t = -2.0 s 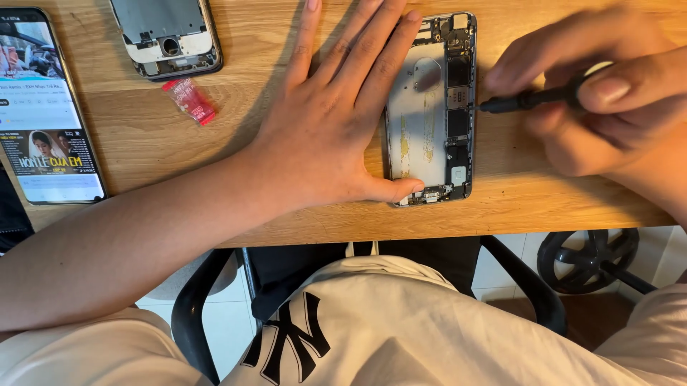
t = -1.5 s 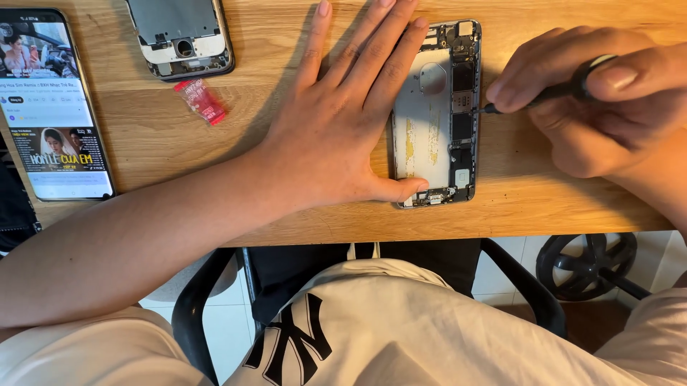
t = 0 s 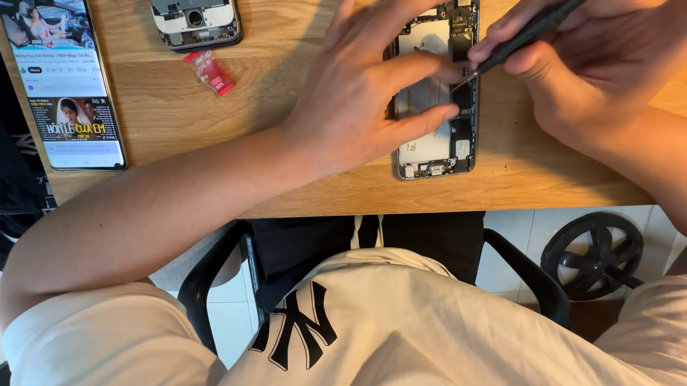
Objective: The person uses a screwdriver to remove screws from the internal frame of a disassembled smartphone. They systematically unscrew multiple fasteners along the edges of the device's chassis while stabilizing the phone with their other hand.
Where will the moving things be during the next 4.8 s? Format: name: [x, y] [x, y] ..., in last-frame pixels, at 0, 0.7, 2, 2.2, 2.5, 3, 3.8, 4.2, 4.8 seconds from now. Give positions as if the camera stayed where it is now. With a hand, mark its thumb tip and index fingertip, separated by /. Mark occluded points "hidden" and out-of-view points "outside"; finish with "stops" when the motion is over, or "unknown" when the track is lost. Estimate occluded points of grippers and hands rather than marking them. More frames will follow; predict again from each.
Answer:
black precision screwdriver: [522, 39] [521, 91] [518, 120] [515, 113] [509, 114] [539, 81] [544, 69] [522, 87] [532, 107]
left hand: [450, 109]/[448, 81] [428, 134]/[469, 93] [424, 136]/[464, 95] [423, 136]/[464, 96] [424, 133]/[465, 95] [427, 138]/[465, 79] [417, 68]/[423, 51] [419, 130]/[451, 70] [419, 127]/[454, 69]
right hand: [512, 44]/[518, 52] [508, 124]/[562, 76] [513, 147]/[562, 134] [495, 143]/[560, 115] [523, 131]/[529, 111] [515, 112]/[486, 103] [523, 92]/[608, 26] [505, 104]/[571, 75] [534, 128]/[521, 109]

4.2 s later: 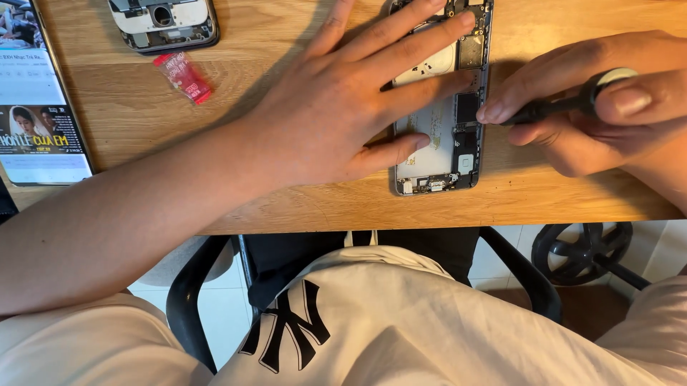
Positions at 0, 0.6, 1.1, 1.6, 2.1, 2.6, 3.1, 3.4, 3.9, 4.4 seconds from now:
black precision screwdriver: [550, 107] [554, 124] [544, 114] [549, 128] [548, 122] [561, 93] [569, 49] [553, 119] [528, 138] [529, 153]
left hand: [425, 142]/[464, 77] [425, 139]/[468, 76] [426, 137]/[473, 75] [425, 138]/[469, 75] [426, 135]/[472, 72] [426, 136]/[465, 78] [460, 102]/[456, 98] [438, 80]/[439, 67] [429, 142]/[471, 117] [432, 134]/[467, 117]
right hand: [526, 122]/[615, 104] [555, 147]/[542, 125] [517, 149]/[602, 112] [561, 145]/[528, 130] [580, 132]/[515, 106] [523, 110]/[501, 99] [528, 76]/[512, 60] [516, 123]/[554, 92] [494, 157]/[512, 132] [537, 174]/[513, 162]

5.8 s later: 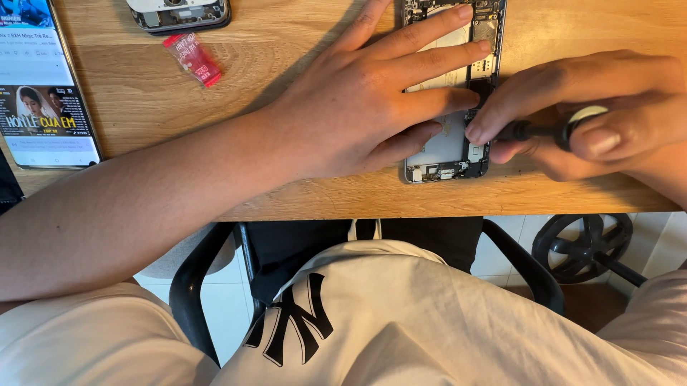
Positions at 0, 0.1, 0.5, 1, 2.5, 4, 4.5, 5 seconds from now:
black precision screwdriver: [534, 131] [546, 113] [577, 59] [572, 55] [523, 213] [558, 112] [578, 42] outside
left hand: [437, 128]/[480, 106] [436, 126]/[480, 105] [453, 134]/[472, 96] [450, 90]/[450, 82] [424, 146]/[461, 128] [425, 145]/[483, 131] [454, 96]/[453, 96] [440, 118]/outside
right hand: [533, 142]/[485, 125] [539, 131]/[492, 112] [532, 91]/[522, 73] [533, 84]/[526, 74] [555, 273]/[496, 212] [516, 146]/[493, 127] [588, 47]/[562, 32] outside

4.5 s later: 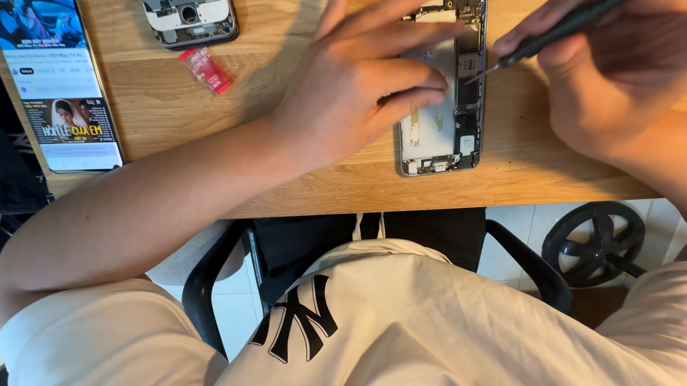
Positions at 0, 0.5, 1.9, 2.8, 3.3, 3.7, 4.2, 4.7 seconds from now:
black precision screwdriver: [547, 38] outside [525, 255] [457, 167] [448, 161] [448, 161] [438, 182] [442, 175]
left hand: [441, 92]/[440, 92] [431, 115]/outside [435, 121]/outside [430, 131]/[451, 33] [426, 132]/[448, 38] [428, 130]/[447, 39] [427, 127]/[446, 37] [425, 133]/[448, 36]
right hand: [554, 41]/[534, 31] outside [551, 240]/[498, 216] [486, 185]/[424, 172] [483, 173]/[419, 163] [480, 176]/[414, 162] [476, 220]/[428, 162] [481, 202]/[461, 193]

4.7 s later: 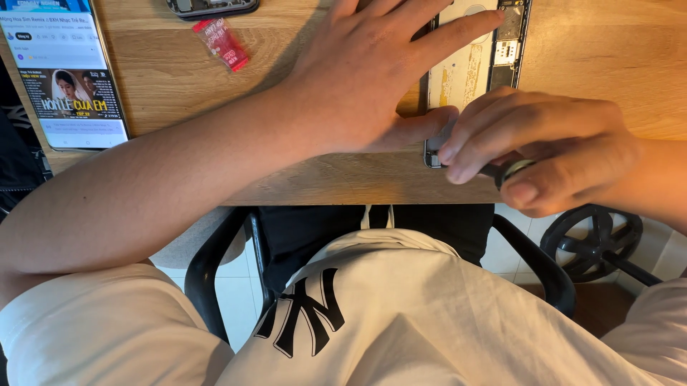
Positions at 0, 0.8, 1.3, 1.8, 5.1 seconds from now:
black precision screwdriver: [488, 169] [488, 168] [480, 163] [568, 42] [501, 137]
left hand: [457, 123]/[497, 15] [457, 116]/[497, 15] [473, 131]/[499, 9] [456, 109]/[473, 66] [455, 79]/[489, 11]
right hand: [532, 202]/[510, 191] [541, 205]/[516, 189] [466, 186]/[502, 187] [566, 52]/[549, 38] [487, 149]/[550, 127]

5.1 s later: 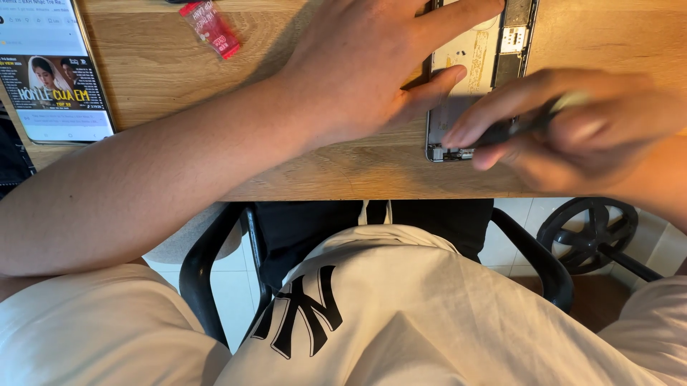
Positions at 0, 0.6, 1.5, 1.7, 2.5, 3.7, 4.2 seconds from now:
black precision screwdriver: [510, 128] [574, 15] [523, 150] [522, 152] [522, 182] [516, 164] [567, 97]
left hand: [459, 68]/outside [486, 77]/[475, 64] [457, 115]/[503, 57] [461, 112]/[503, 57] [456, 120]/[504, 56] [442, 124]/[508, 55] [449, 116]/[506, 62]
right hand: [493, 141]/[566, 116] [563, 25]/[554, 15] [530, 168]/[480, 145] [561, 171]/[477, 149] [551, 231]/[547, 223] [506, 213]/[567, 188] [548, 122]/[491, 109]

